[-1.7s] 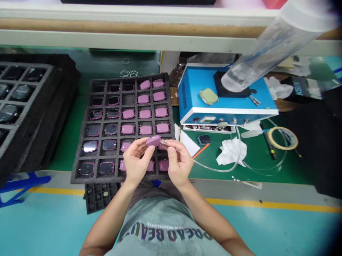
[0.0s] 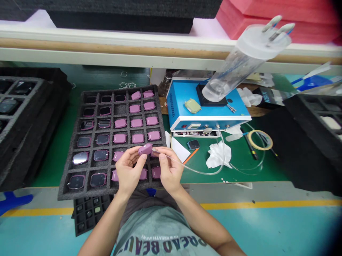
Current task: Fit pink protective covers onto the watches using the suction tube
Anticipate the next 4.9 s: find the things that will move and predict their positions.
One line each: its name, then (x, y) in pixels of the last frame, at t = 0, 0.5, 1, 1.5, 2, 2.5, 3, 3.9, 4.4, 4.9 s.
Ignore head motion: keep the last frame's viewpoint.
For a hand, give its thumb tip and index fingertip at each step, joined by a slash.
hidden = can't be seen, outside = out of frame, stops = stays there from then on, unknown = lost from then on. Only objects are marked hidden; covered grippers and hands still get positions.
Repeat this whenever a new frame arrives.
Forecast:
pink smartwatch body: (145, 149) (145, 149) (145, 149) (146, 149) (121, 112) stops
pink smartwatch body: (120, 97) (120, 97) (120, 97) (120, 97) (120, 97) (118, 103) (123, 119) (145, 150) stops
left hand: (147, 154)/(142, 148) (148, 154)/(142, 148) (148, 154)/(142, 148) (148, 154)/(142, 148) (121, 118)/(123, 110) (121, 105)/(123, 101) (124, 121)/(125, 111) (146, 153)/(141, 146) stops

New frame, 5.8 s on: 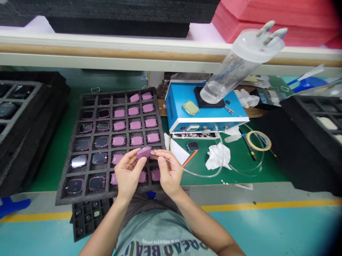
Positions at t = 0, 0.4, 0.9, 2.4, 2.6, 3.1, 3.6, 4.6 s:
clear suction tube with metal tip: (203, 176) (202, 176) (203, 176) (206, 176) (208, 178) (208, 180) (210, 180) (209, 184)
pink smartwatch body: (144, 152) (144, 152) (144, 153) (140, 152) (128, 128) (112, 102) (115, 102) (121, 102)
pink smartwatch body: (97, 183) (97, 183) (97, 183) (97, 183) (97, 183) (97, 183) (97, 183) (130, 159)
left hand: (146, 157)/(140, 149) (146, 157)/(140, 148) (146, 158)/(140, 149) (142, 154)/(137, 148) (127, 130)/(125, 121) (120, 102)/(117, 94) (126, 113)/(128, 104) (120, 159)/(123, 148)

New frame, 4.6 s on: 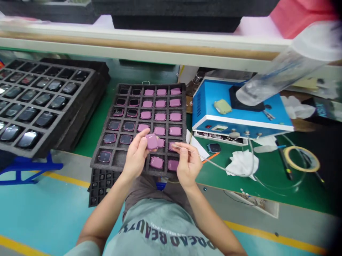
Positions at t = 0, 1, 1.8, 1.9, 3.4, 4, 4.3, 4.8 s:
clear suction tube with metal tip: (230, 177) (223, 168) (223, 167) (223, 167) (224, 166) (225, 166) (225, 166) (227, 172)
pink smartwatch body: (152, 142) (166, 140) (167, 140) (166, 140) (164, 139) (164, 138) (164, 138) (155, 145)
left hand: (147, 138)/(148, 130) (164, 142)/(160, 133) (164, 143)/(160, 135) (164, 143)/(160, 134) (163, 141)/(158, 133) (163, 141)/(158, 132) (163, 141)/(158, 132) (151, 147)/(147, 139)

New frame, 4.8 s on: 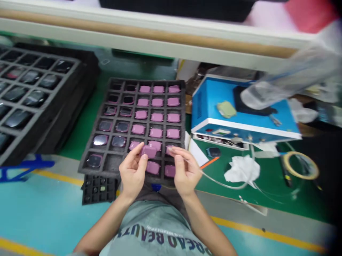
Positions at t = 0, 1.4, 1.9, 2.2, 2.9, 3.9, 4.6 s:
clear suction tube with metal tip: (228, 186) (227, 187) (224, 182) (224, 182) stops
pink smartwatch body: (149, 151) (111, 162) stops
pink smartwatch body: (119, 142) (156, 144) (161, 145) stops
left hand: (144, 154)/(140, 144) (155, 146)/(151, 138) (160, 148)/(156, 141) (160, 148)/(155, 141) (161, 149)/(155, 142) (159, 147)/(153, 139) (159, 147)/(153, 140)

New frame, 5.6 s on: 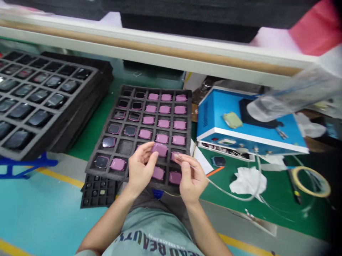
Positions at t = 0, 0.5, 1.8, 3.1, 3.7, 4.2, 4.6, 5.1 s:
clear suction tube with metal tip: (235, 197) (234, 199) (232, 193) (230, 192) (234, 191) stops
pink smartwatch body: (159, 149) (126, 149) (124, 146) stops
pink smartwatch body: (130, 131) (130, 131) (171, 152) stops
left hand: (156, 151)/(152, 142) (123, 147)/(123, 141) (172, 158)/(173, 150) stops

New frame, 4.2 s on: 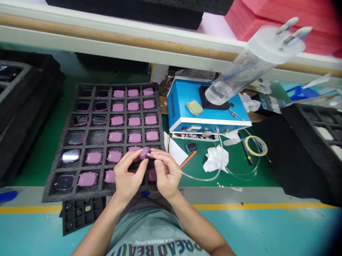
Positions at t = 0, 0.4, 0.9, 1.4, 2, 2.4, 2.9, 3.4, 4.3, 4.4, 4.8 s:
clear suction tube with metal tip: (204, 179) (203, 179) (203, 179) (205, 184) (205, 187) (206, 188) (207, 183) (205, 183) stops
pink smartwatch body: (145, 153) (145, 153) (144, 153) (146, 155) (98, 142) (97, 139) stops
pink smartwatch body: (99, 120) (99, 120) (99, 120) (99, 120) (99, 120) (100, 122) (133, 148) (148, 153) stops
left hand: (145, 159)/(146, 151) (146, 158)/(146, 151) (146, 159)/(146, 151) (143, 161)/(145, 153) (94, 139)/(107, 140) (101, 128)/(105, 119) (131, 149)/(131, 138) (148, 159)/(147, 149) stops

